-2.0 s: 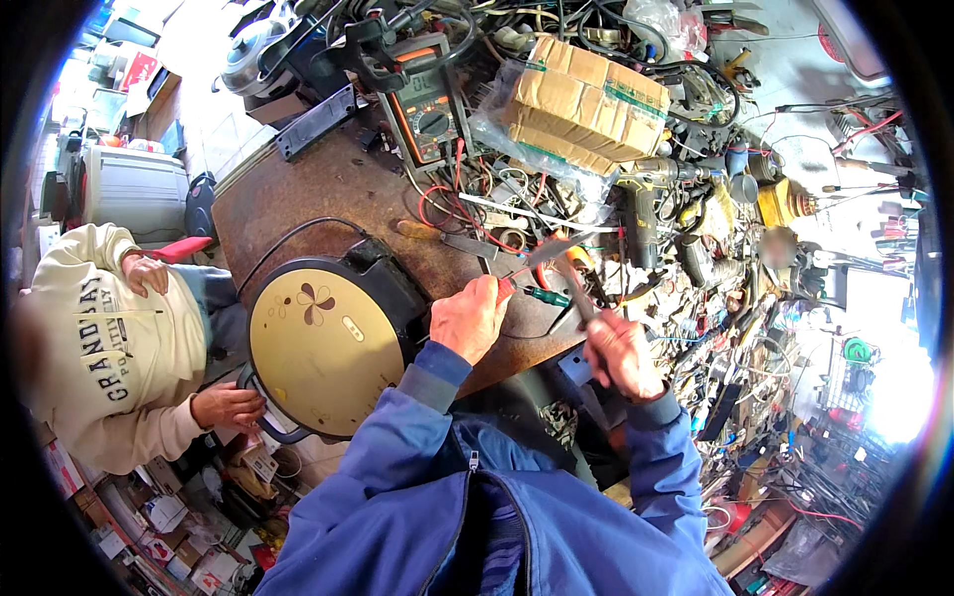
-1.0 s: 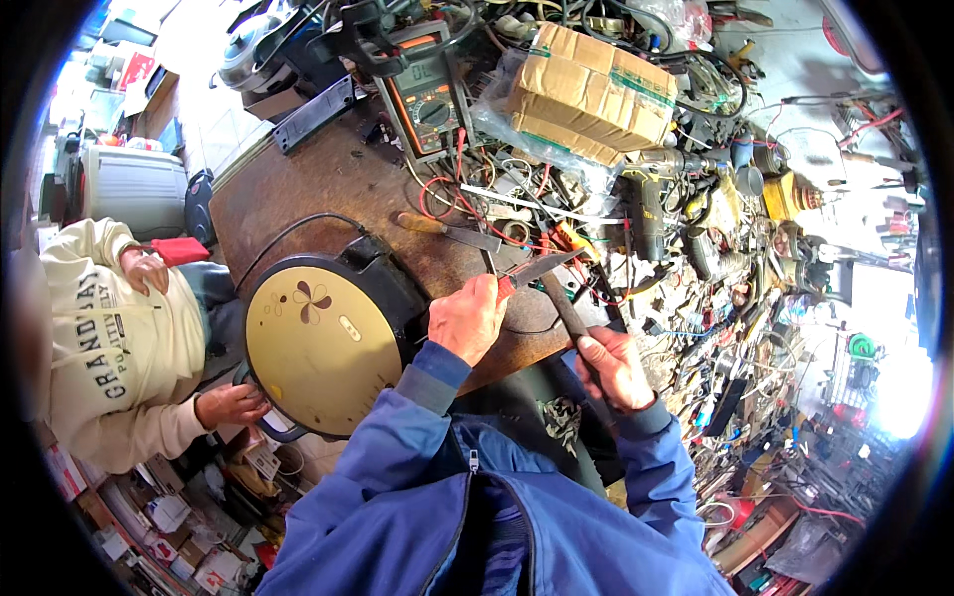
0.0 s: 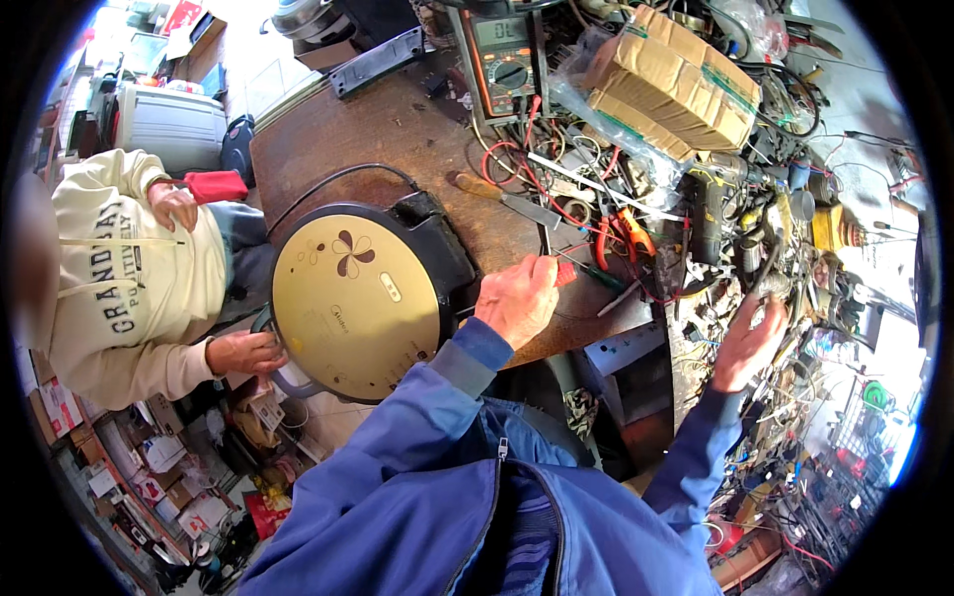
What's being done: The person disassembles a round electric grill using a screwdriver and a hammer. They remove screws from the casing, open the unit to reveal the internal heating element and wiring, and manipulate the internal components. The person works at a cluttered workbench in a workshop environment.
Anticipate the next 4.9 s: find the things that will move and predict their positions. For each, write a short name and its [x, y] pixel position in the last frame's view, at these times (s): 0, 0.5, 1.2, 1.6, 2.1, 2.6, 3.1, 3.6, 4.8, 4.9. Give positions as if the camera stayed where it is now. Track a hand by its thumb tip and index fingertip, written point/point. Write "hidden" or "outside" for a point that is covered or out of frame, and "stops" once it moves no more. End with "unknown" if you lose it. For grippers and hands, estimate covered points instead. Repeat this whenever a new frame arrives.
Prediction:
red-handled screwdriver: [566, 273] [530, 291] [528, 290] [528, 287] [530, 284] [533, 286] [536, 285] [528, 312] [503, 334] [501, 330]
round electric grill body: [371, 302] [371, 302] [379, 295] [379, 291] [384, 289] [380, 297] [378, 301] [374, 303] [372, 267] [367, 271]
gold and black grill lid with handle: [356, 305] [356, 305] [364, 301] [368, 295] [373, 295] [365, 302] [360, 307] [357, 305] [337, 246] [336, 247]
left hand: [550, 287]/[547, 268] [441, 346]/[426, 316] [349, 382]/[356, 371] [332, 376]/[338, 385] [293, 366]/[301, 348] [285, 377]/[286, 356] [343, 404]/[347, 373] [325, 386]/[331, 363] [286, 335]/[283, 314] [288, 335]/[285, 313]
right hand: [743, 295]/[753, 289] [557, 290]/[552, 260] [549, 292]/[547, 278] [551, 285]/[549, 273] [551, 283]/[548, 270] [553, 286]/[549, 274] [551, 289]/[549, 277] [540, 319]/[542, 310] [515, 341]/[499, 327] [516, 339]/[500, 326]

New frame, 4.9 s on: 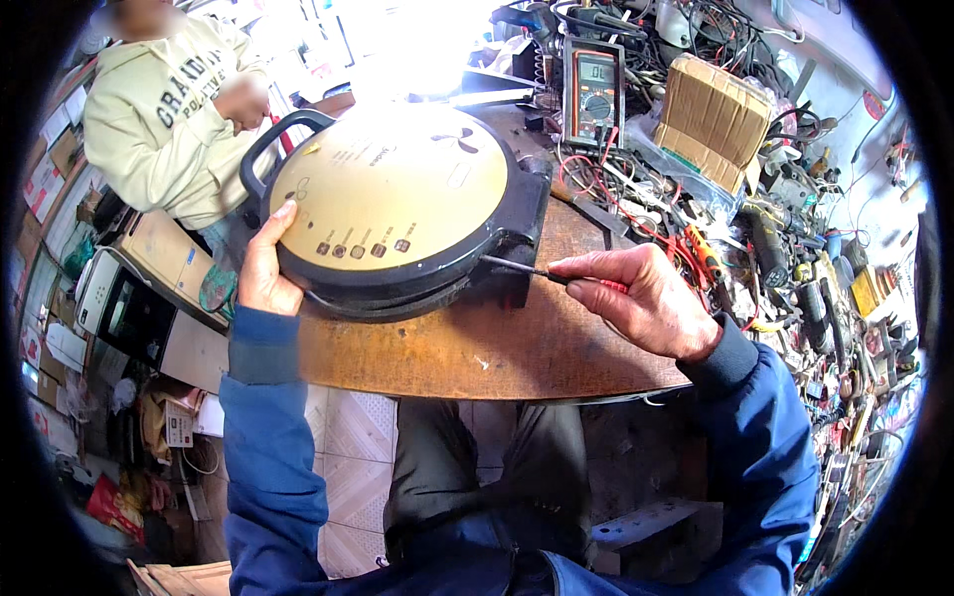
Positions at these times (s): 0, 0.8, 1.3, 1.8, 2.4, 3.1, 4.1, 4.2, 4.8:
red-handled screwdriver: [556, 276] [546, 276] [541, 273] [547, 267] [544, 271] [535, 273] [535, 279] [536, 274] [555, 273]
gold and black grill lid with handle: [389, 189] [386, 194] [385, 196] [384, 193] [384, 201] [383, 218] [380, 224] [379, 221] [383, 205]
left hand: [289, 203]/[302, 194] [285, 208]/[300, 198] [282, 209]/[296, 198] [271, 202]/[295, 194] [270, 168]/[291, 175] [269, 182]/[300, 186] [264, 185]/[295, 189] [265, 184]/[295, 189] [272, 182]/[292, 186]
right hand: [575, 294]/[555, 274] [584, 307]/[555, 269] [590, 311]/[552, 261] [580, 292]/[555, 261] [588, 299]/[556, 263] [576, 299]/[544, 266] [597, 303]/[544, 265] [592, 300]/[546, 260] [570, 287]/[555, 258]

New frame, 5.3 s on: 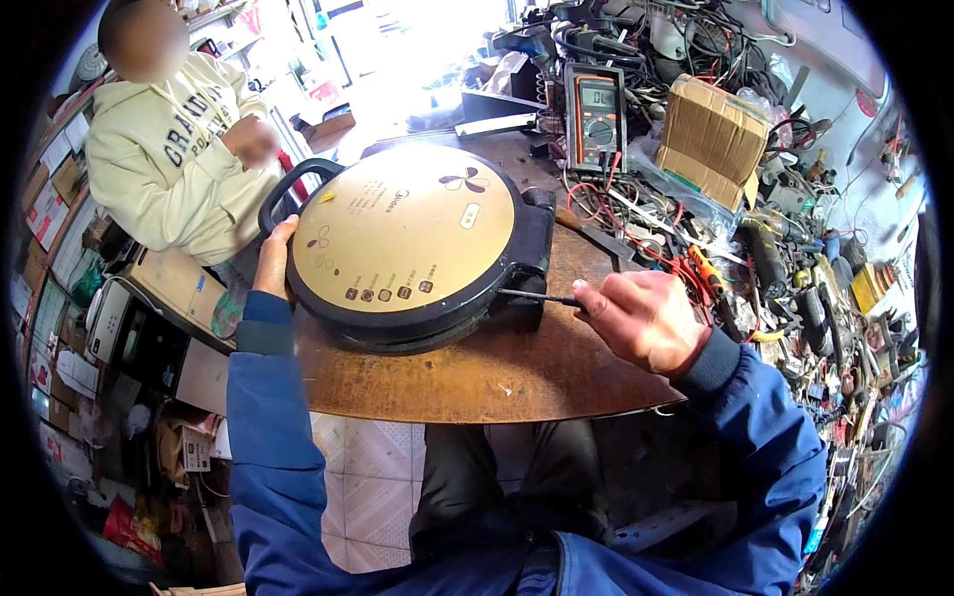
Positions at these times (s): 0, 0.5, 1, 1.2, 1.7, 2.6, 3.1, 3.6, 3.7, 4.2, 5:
red-handled screwdriver: [571, 302] [586, 296] [582, 296] [580, 299] [579, 291] [577, 298] [639, 259] hidden hidden hidden [547, 332]
right hand: [590, 313]/[579, 292] [624, 285]/[616, 297] [608, 304]/[615, 287] [608, 298]/[611, 279] [609, 299]/[618, 274] [600, 311]/[608, 286] [648, 283]/[654, 268] [530, 309]/[538, 291] [507, 306]/[514, 290] [504, 298]/[511, 291] [528, 177]/[536, 175]

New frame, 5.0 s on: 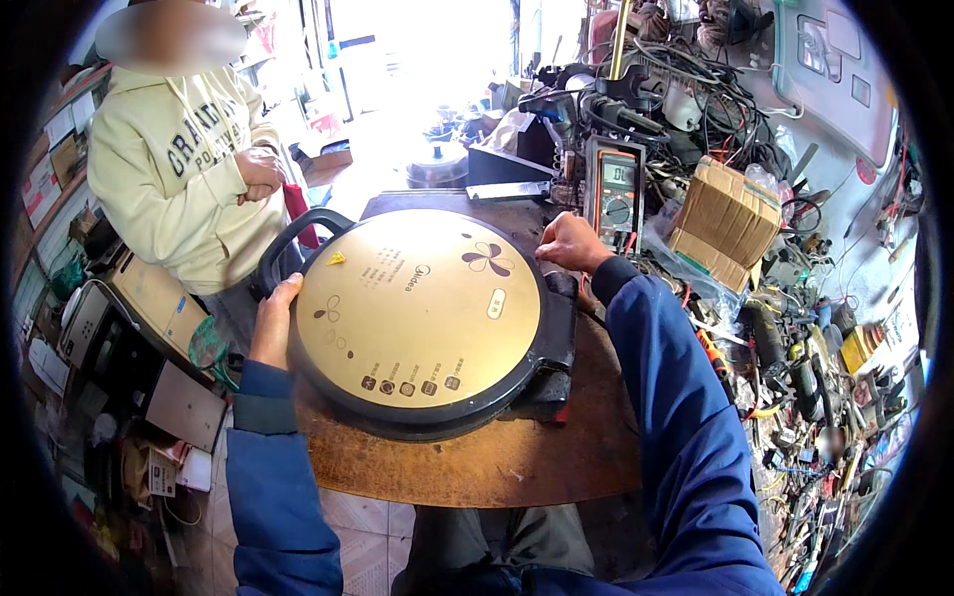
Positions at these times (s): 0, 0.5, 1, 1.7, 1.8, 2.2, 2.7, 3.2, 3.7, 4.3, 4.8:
round electric grill body: [423, 340] [431, 334] [399, 365] [434, 316] [439, 315] [433, 318] [433, 318] [426, 320] [428, 319] stops
gold and black grill lid with handle: [417, 308] [430, 293] [411, 272] [494, 195] [501, 188] [557, 183] [597, 182] [603, 207] [555, 237] [572, 184] [577, 174]
left hand: [293, 275]/[314, 282] [283, 258]/[317, 259] [302, 305]/[307, 290] [325, 305]/[334, 276] [321, 300]/[331, 268] [314, 307]/[327, 270] [310, 305]/[325, 268] [305, 308]/[319, 273] [311, 301]/[317, 269] [319, 297]/[319, 272] [324, 294]/[320, 271]
right hand: [541, 250]/[548, 248] [456, 269]/[467, 263] [271, 283]/[296, 268] [319, 145]/[316, 127] [326, 115]/[328, 111] [385, 20]/[382, 22] outside outside [375, 34]/[366, 89] outside outside

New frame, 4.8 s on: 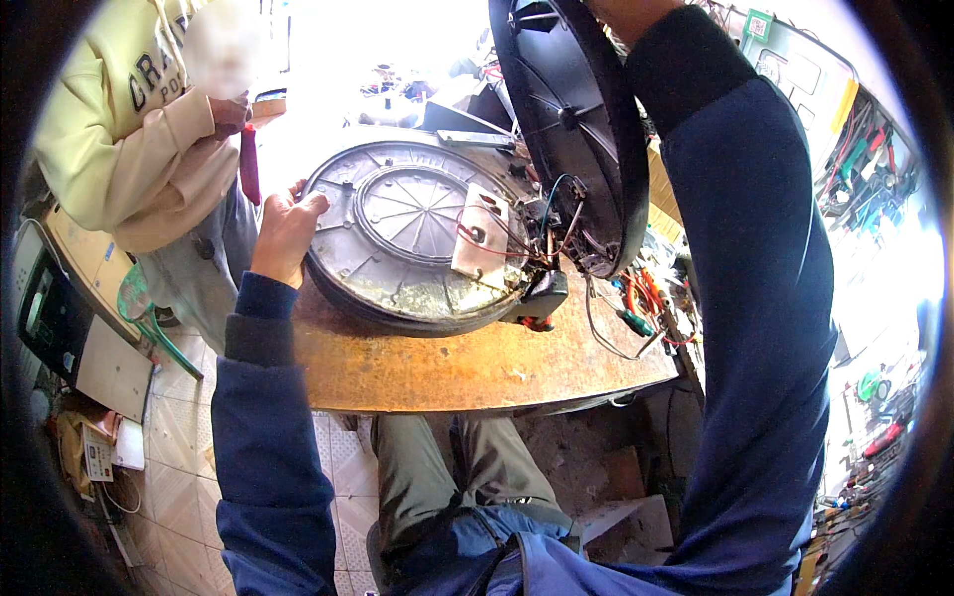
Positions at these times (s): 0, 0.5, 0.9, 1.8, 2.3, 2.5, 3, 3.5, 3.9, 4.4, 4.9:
round electric grill body: [417, 235] [419, 238] [417, 241] [400, 266] [442, 274] [409, 280] [399, 278] [396, 288] [532, 210] stops
gold and black grill lid with handle: [572, 122] [578, 118] [530, 124] [350, 117] [420, 191] stops
left hand: [322, 199]/[309, 182] [321, 202]/[303, 176] [315, 208]/[307, 181] [298, 218]/[292, 187] [302, 198]/[302, 181] [296, 204]/[297, 188] [283, 199]/[279, 180] [269, 214]/[266, 198] [396, 267]/[398, 258] [514, 249]/[521, 239] [525, 259]/[522, 248]
right hand: outside outside [567, 11]/outside [414, 157]/[399, 131] [310, 214]/[314, 172] [373, 334]/[374, 274] [588, 270]/[594, 266] [554, 234]/[550, 235] [549, 233]/[541, 234] [542, 235]/[535, 224] [539, 233]/[538, 214]

